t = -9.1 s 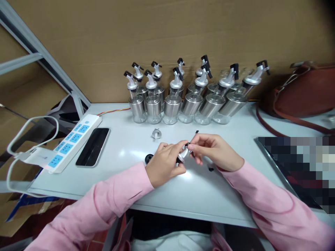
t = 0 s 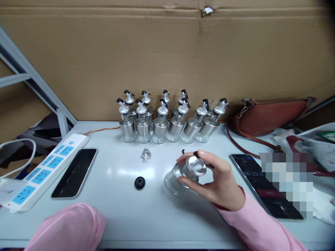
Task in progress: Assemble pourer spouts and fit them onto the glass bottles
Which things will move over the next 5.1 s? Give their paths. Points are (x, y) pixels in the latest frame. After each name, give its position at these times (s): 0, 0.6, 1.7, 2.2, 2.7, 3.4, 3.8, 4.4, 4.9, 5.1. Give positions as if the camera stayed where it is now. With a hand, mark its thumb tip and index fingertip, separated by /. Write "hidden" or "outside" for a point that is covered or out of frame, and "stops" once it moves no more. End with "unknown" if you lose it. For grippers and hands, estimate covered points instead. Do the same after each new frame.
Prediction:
silver pourer spout with black lever: (197, 165) (196, 165) (203, 114) (200, 107) (203, 109) stops
glass bottle with steel sleeve: (179, 178) (180, 180) (190, 132) (190, 128) stops
steel-sleeved glass bottle with spout: (193, 129) (193, 129) (192, 118) (194, 113) stops
silver pourer spout body: (146, 155) (146, 155) (146, 155) (146, 155) (146, 155) (147, 154) (165, 168) (170, 177) (172, 177) (172, 176)
right hand: (184, 177)/(198, 153) (187, 177)/(198, 154) (192, 121)/(202, 104) (192, 114)/(197, 98) (190, 132)/(191, 124) (194, 147)/(193, 143) (185, 156)/(183, 154) (175, 172)/(171, 171) (174, 169)/(174, 171) (175, 167)/(174, 171)

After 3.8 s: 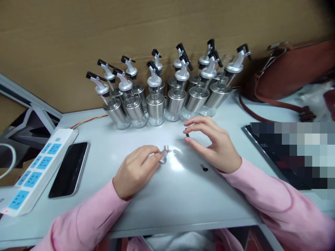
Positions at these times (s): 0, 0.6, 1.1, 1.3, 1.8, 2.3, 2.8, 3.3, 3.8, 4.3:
silver pourer spout body: (164, 155) (171, 165) (174, 164) (173, 162) (173, 161) (172, 160) stops
small black spout cap: (205, 169) (205, 169) (205, 169) (205, 169) (205, 169) (199, 167) (179, 156) (178, 148) stops
left hand: (159, 160)/(164, 159) (163, 166)/(169, 169) (172, 173)/(172, 165) (174, 175)/(172, 165) (167, 171)/(171, 164) (167, 171)/(171, 164) (166, 170)/(171, 164) (165, 169)/(170, 163) stops
right hand: (187, 137)/(185, 136) (176, 158)/(172, 158) (176, 154)/(175, 157) (176, 153)/(175, 156) (182, 156)/(180, 153) (198, 171)/(201, 169) (179, 158)/(178, 158) (177, 150)/(175, 144) (178, 152)/(178, 148) (178, 153)/(179, 137)

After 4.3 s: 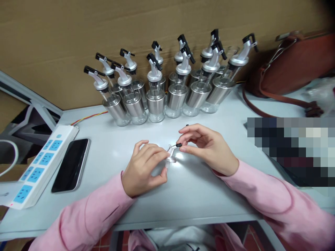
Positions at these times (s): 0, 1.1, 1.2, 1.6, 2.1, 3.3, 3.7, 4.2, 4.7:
silver pourer spout body: (171, 154) (174, 155) (174, 155) (176, 155) (177, 157) (175, 172) (171, 183) (180, 153) (182, 157)
small black spout cap: (179, 145) (180, 146) (181, 146) (183, 146) (183, 149) (178, 158) (174, 167) (182, 157) (190, 146)
left hand: (164, 164)/(170, 157) (165, 164)/(173, 157) (165, 164)/(172, 157) (165, 163)/(173, 157) (167, 166)/(173, 160) (159, 186)/(159, 183) (160, 199)/(160, 186) (158, 155)/(157, 156) (161, 156)/(162, 155)
right hand: (178, 149)/(179, 133) (179, 150)/(180, 137) (179, 150)/(181, 136) (183, 146)/(174, 136) (185, 150)/(184, 139) (175, 163)/(169, 165) (172, 175)/(166, 175) (182, 147)/(178, 147) (183, 153)/(176, 150)

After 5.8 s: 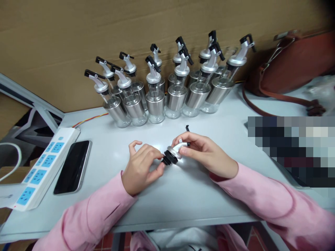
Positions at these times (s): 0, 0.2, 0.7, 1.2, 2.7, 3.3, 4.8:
silver pourer spout body: (176, 151) (174, 152) (166, 149) (167, 153) (169, 153) (168, 161) (169, 154)
black ribbed rubber stopper: (169, 158) (169, 161) (165, 158) (167, 162) (170, 160) (168, 167) (167, 162)
small black spout cap: (188, 144) (183, 143) (171, 139) (170, 143) hidden hidden (166, 143)
left hand: (162, 160)/(162, 159) (164, 164)/(165, 149) (162, 164)/(164, 149) (167, 167)/(166, 155) (167, 166)/(166, 154) (166, 173)/(162, 170) (164, 164)/(170, 156)
right hand: (177, 149)/(177, 147) (174, 152)/(174, 148) (170, 168)/(167, 150) (172, 168)/(166, 155) (176, 167)/(173, 155) (176, 175)/(168, 164) (190, 135)/(189, 132)

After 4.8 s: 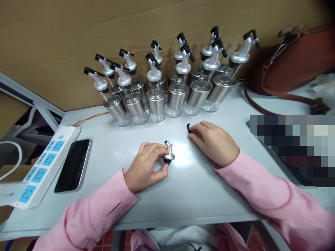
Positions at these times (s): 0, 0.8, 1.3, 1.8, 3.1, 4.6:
silver pourer spout body: (169, 153) (169, 154) (171, 155) (170, 155) (174, 166) (179, 169)
black ribbed rubber stopper: (167, 161) (167, 163) (169, 164) (168, 164) (169, 175) hidden
small black spout cap: (166, 142) (165, 144) (169, 144) (168, 144) (174, 151) hidden
black plastic lever: (189, 129) (180, 137) (174, 144) (173, 145) (180, 156) (167, 166)
left hand: (164, 163)/(170, 155) (165, 164)/(170, 157) (168, 165)/(174, 158) (164, 165)/(170, 157) (171, 177)/(175, 166) (167, 165)/(172, 161)
right hand: (191, 134)/(190, 131) (185, 140)/(185, 142) (176, 152)/(184, 150) (174, 155)/(181, 152) (182, 160)/(172, 160) (170, 163)/(173, 167)

